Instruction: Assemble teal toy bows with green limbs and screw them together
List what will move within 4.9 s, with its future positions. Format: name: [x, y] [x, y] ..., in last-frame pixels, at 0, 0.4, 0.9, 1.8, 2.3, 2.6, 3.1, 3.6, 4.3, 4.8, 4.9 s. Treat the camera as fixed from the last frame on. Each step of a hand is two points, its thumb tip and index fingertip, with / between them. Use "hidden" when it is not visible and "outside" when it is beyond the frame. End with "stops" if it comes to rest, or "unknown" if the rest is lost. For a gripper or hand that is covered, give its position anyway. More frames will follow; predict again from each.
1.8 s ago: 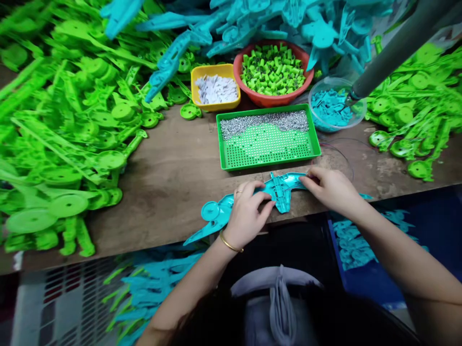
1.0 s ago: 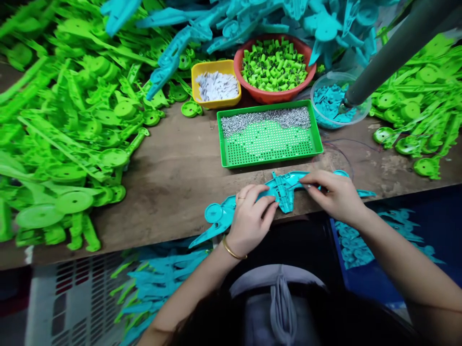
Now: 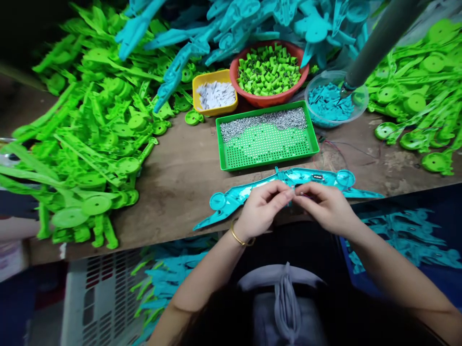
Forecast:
teal bow body: [284, 179] [286, 179] [282, 185] [282, 186] [282, 185] [282, 185] [280, 184] [282, 186] [279, 189] [298, 188] [314, 177]
thin red wire with LEDs: [342, 152] [342, 154] [342, 150] [340, 153] [340, 153] [341, 152] [338, 153] [230, 183] [252, 181] [222, 196] [198, 202]
left hand: [298, 192]/[294, 201] [291, 200]/[290, 211] [281, 198]/[277, 187] [274, 195]/[274, 194] [277, 194]/[274, 191] [262, 183]/[262, 185] [245, 178]/[245, 180] [173, 179]/[167, 183] [207, 193]/[204, 191] [143, 196]/[141, 203] [145, 206]/[145, 210]
right hand: [293, 197]/[293, 200] [297, 186]/[297, 188] [315, 181]/[315, 183] [304, 181]/[306, 185] [291, 185]/[294, 184] [292, 187]/[288, 183] [300, 189]/[290, 184] [318, 198]/[337, 166] [332, 174]/[314, 162] [358, 186]/[352, 172] [356, 184]/[352, 164]

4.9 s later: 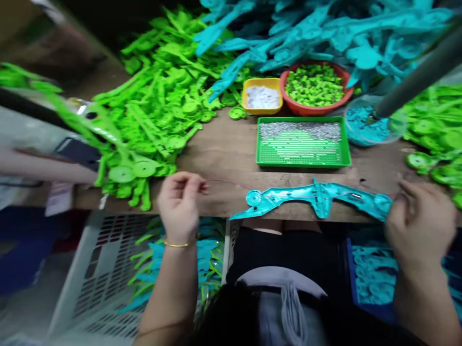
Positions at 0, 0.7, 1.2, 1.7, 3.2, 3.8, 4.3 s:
green bow limb: hidden [166, 144] [186, 155] [229, 188] [226, 183] stops
thin red wire with LEDs: [235, 184] [294, 182] [292, 203] [295, 198] [233, 190] [230, 179] [230, 183]
left hand: [196, 176]/[194, 179] [168, 160]/[173, 152] [196, 180]/[193, 171] [259, 215]/[257, 208] [226, 193]/[230, 191] [214, 174]/[219, 176] [216, 176]/[223, 178]
right hand: [384, 198]/[383, 178] [296, 177]/[296, 168] [290, 185]/[288, 180] [291, 178]/[287, 175] [234, 192]/[234, 202] [232, 183]/[235, 183] [231, 189]/[233, 189]

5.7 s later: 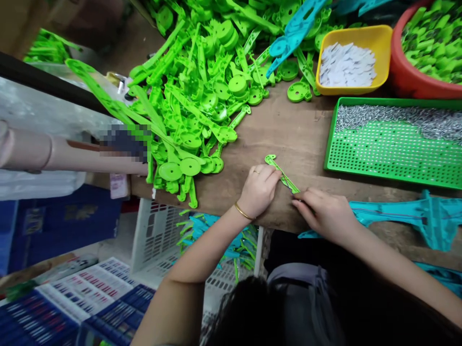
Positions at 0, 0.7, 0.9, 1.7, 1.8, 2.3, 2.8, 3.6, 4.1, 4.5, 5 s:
teal bow body: [435, 217] [435, 217] [435, 217] [435, 217] [435, 217] [435, 217] [435, 217] [442, 221] [449, 221] stops
green bow limb: [291, 185] [301, 205] [301, 205] [300, 204] [300, 205] [300, 206] [298, 203] [303, 207] [313, 212] [312, 211] [309, 210]
thin red wire with LEDs: [292, 188] [300, 198] [302, 199] [303, 201] [303, 202] [303, 201] [300, 199] [313, 212] [329, 214] [328, 213] [351, 214]
left hand: [281, 177]/[281, 175] [287, 198]/[293, 193] [292, 200]/[295, 198] [295, 196]/[294, 198] [295, 196]/[294, 198] [295, 195]/[294, 199] [295, 196]/[294, 198] [304, 215]/[310, 212] [310, 222]/[317, 218] [310, 224]/[317, 219] [311, 227]/[325, 220]
right hand: [296, 204]/[296, 202] [312, 203]/[300, 200] [311, 203]/[304, 202] [309, 207]/[309, 209] [310, 205]/[310, 209] [305, 202]/[310, 204] [304, 209]/[307, 209] [325, 229]/[320, 225] [335, 219]/[340, 224] [342, 216]/[343, 219] [364, 216]/[365, 219]

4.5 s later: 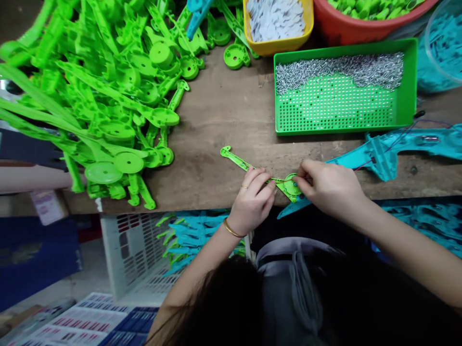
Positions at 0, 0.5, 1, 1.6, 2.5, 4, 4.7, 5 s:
teal bow body: [380, 156] [379, 153] [383, 155] [389, 153] [394, 140] [388, 155] stops
green bow limb: [273, 180] [270, 180] [270, 180] [269, 175] [269, 174] [269, 176] [258, 172] [265, 176]
translucent curved blade insert: hidden hidden hidden hidden hidden [340, 161] [251, 177] [261, 183]
thin red wire with LEDs: [289, 179] [309, 174] [302, 180] [321, 175] [336, 158] [356, 159] stops
left hand: [273, 192]/[279, 185] [275, 196]/[285, 185] [278, 193]/[285, 186] [321, 198]/[317, 178] [318, 195]/[315, 178] [225, 158]/[226, 145] [232, 156]/[230, 147] [233, 156]/[229, 148]
right hand: [299, 177]/[302, 181] [318, 172]/[321, 175] [315, 178]/[313, 180] [330, 173]/[326, 173] [349, 154]/[347, 155] [337, 204]/[336, 180] [272, 195]/[259, 181] [288, 193]/[289, 172]

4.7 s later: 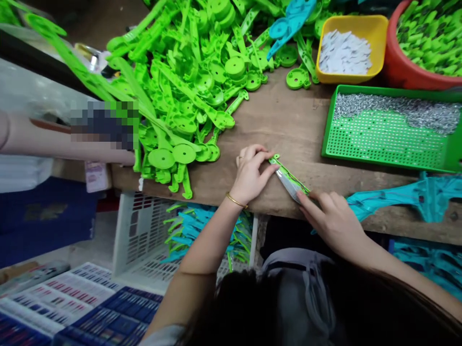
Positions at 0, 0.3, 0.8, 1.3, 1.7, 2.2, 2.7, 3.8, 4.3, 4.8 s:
green bow limb: [298, 185] [305, 191] [305, 191] [306, 191] [310, 192] [310, 192] [309, 193] [311, 193] [316, 195] [302, 187]
translucent curved blade insert: [290, 188] [300, 197] [298, 194] [299, 195] [305, 198] [288, 180] [286, 180] [284, 177] [314, 202] [284, 177]
left hand: [276, 166]/[274, 157] [276, 165]/[273, 157] [274, 165]/[272, 157] [275, 164]/[273, 157] [277, 164]/[274, 153] [326, 216]/[323, 202] [323, 215]/[323, 204] [323, 215]/[321, 204] [324, 218]/[325, 193] [328, 221]/[327, 205]
right hand: [308, 210]/[298, 194] [325, 212]/[329, 192] [318, 211]/[321, 191] [322, 211]/[322, 206] [331, 216]/[329, 200] [335, 203]/[333, 197] [332, 201]/[331, 202] [331, 206]/[329, 203] [336, 206]/[331, 203] [333, 209]/[329, 201]

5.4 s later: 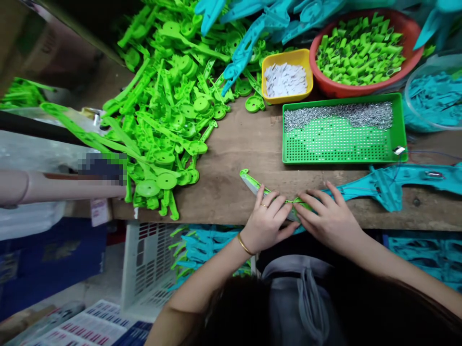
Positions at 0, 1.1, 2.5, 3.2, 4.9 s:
translucent curved blade insert: [253, 187] [253, 187] [253, 187] [252, 185] [269, 207]
left hand: [297, 224]/[294, 206] [297, 222]/[294, 208] [295, 221]/[293, 204] [295, 220]/[292, 205] [234, 109]/[235, 118]
right hand: [301, 215]/[295, 207] [317, 203]/[317, 203] [296, 203]/[295, 204] [295, 210]/[294, 204] [325, 203]/[319, 191]

